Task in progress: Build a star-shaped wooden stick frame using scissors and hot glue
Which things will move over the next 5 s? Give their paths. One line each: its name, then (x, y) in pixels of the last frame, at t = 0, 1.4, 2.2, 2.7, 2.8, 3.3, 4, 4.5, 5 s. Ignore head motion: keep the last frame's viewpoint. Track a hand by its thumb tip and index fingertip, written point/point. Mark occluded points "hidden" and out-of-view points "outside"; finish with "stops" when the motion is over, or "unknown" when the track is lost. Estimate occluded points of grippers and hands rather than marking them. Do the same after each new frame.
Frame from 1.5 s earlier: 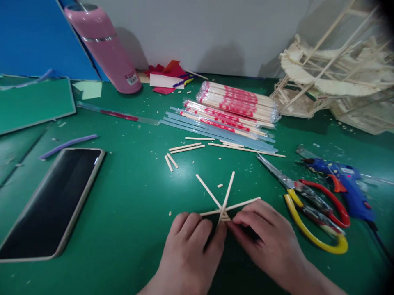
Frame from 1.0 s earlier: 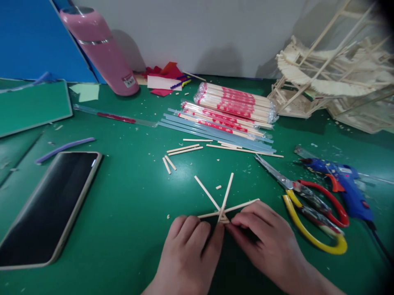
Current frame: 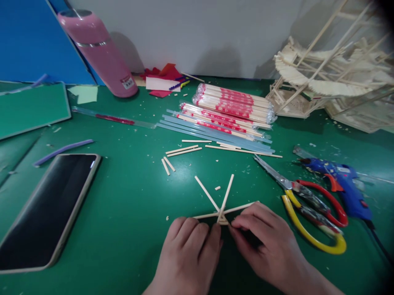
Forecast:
left hand: (218, 240)/(223, 230) (217, 238)/(225, 229) (218, 237)/(222, 227) (208, 232)/(214, 226) (204, 228)/(210, 223) (220, 243)/(225, 232) (217, 238)/(225, 229) (218, 238)/(224, 233) (216, 235)/(221, 234)
right hand: (238, 228)/(233, 230) (232, 225)/(220, 220) (231, 227)/(220, 222) (262, 215)/(255, 209) (271, 214)/(263, 206) (245, 232)/(241, 229) (232, 227)/(230, 231) (232, 227)/(232, 232) (233, 228)/(229, 231)

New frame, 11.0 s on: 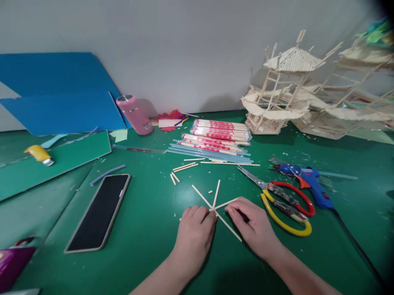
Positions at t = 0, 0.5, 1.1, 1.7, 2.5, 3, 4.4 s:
long wooden stick: (230, 164) (230, 164) (230, 164) (230, 164) (230, 164) (228, 164) (177, 225)
left hand: (214, 217)/(217, 218) (212, 220)/(215, 215) (168, 186)/(173, 184) (174, 183)/(176, 188) (188, 161)/(186, 163) (213, 165)/(214, 157) (203, 219)/(208, 212)
right hand: (230, 211)/(226, 217) (225, 218)/(224, 228) (233, 214)/(229, 217) (235, 211)/(231, 214) (233, 210)/(229, 214) (232, 209)/(228, 216) (295, 213)/(294, 202)

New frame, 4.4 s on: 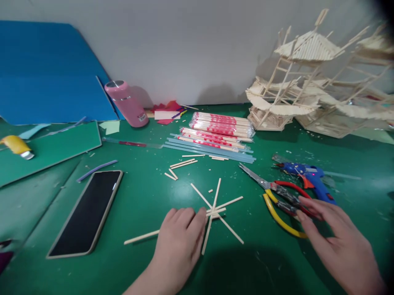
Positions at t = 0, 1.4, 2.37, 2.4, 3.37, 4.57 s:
left hand: (203, 222)/(209, 214) (202, 224)/(205, 224) (202, 226)/(208, 220) (202, 225)/(208, 220) unknown
right hand: (301, 216)/(299, 203) (226, 222)/(221, 222) (225, 223)/(220, 223) (225, 224)/(221, 224) (240, 223)/(227, 211) (226, 223)/(222, 225)

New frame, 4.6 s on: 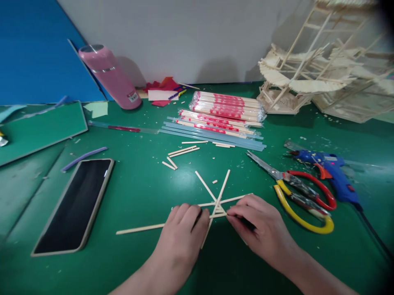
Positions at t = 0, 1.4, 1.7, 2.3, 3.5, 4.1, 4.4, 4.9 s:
long wooden stick: (172, 224) (175, 219) (174, 218) (175, 218) (168, 231) (207, 204) (213, 210) (210, 211)
scissors with red and yellow handles: (286, 184) (286, 184) (286, 184) (286, 184) hidden (281, 216) (274, 216) (272, 219)
left hand: (204, 223)/(213, 217) (207, 221)/(213, 213) (208, 219)/(213, 216) (211, 215)/(216, 215) (199, 211)/(207, 210) (243, 190)/(252, 192) (247, 199)/(262, 204) (245, 204)/(258, 219)

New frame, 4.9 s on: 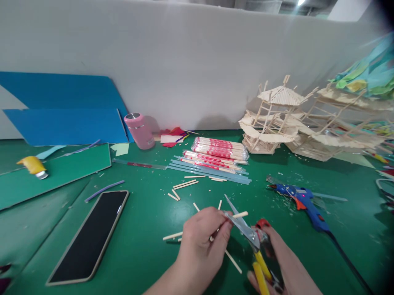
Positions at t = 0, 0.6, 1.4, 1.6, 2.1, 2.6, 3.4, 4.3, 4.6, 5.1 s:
long wooden stick: (206, 226) (206, 236) (208, 236) (206, 233) (208, 218) (218, 219) (223, 232) (225, 236) (230, 238) (226, 234)
scissors with red and yellow handles: (259, 246) (262, 258) (260, 254) (258, 250) (253, 245) (261, 248) (271, 260) (276, 264) (281, 259) (273, 260)
left hand: (227, 220)/(235, 231) (236, 243)/(245, 236) (236, 242)/(246, 238) (241, 241)/(247, 234) (246, 229)/(247, 237) (261, 236)/(265, 240) (278, 254)/(280, 258) (289, 267)/(288, 267) (297, 269)/(290, 270) (282, 259)/(282, 263)
right hand: (254, 267)/(255, 230) (253, 272)/(252, 245) (251, 265)/(263, 235) (246, 262)/(259, 233) (265, 257)/(260, 233) (264, 250)/(257, 244) (268, 251)/(263, 247) (271, 254)/(274, 261) (273, 251)/(268, 260) (269, 253)/(263, 249)

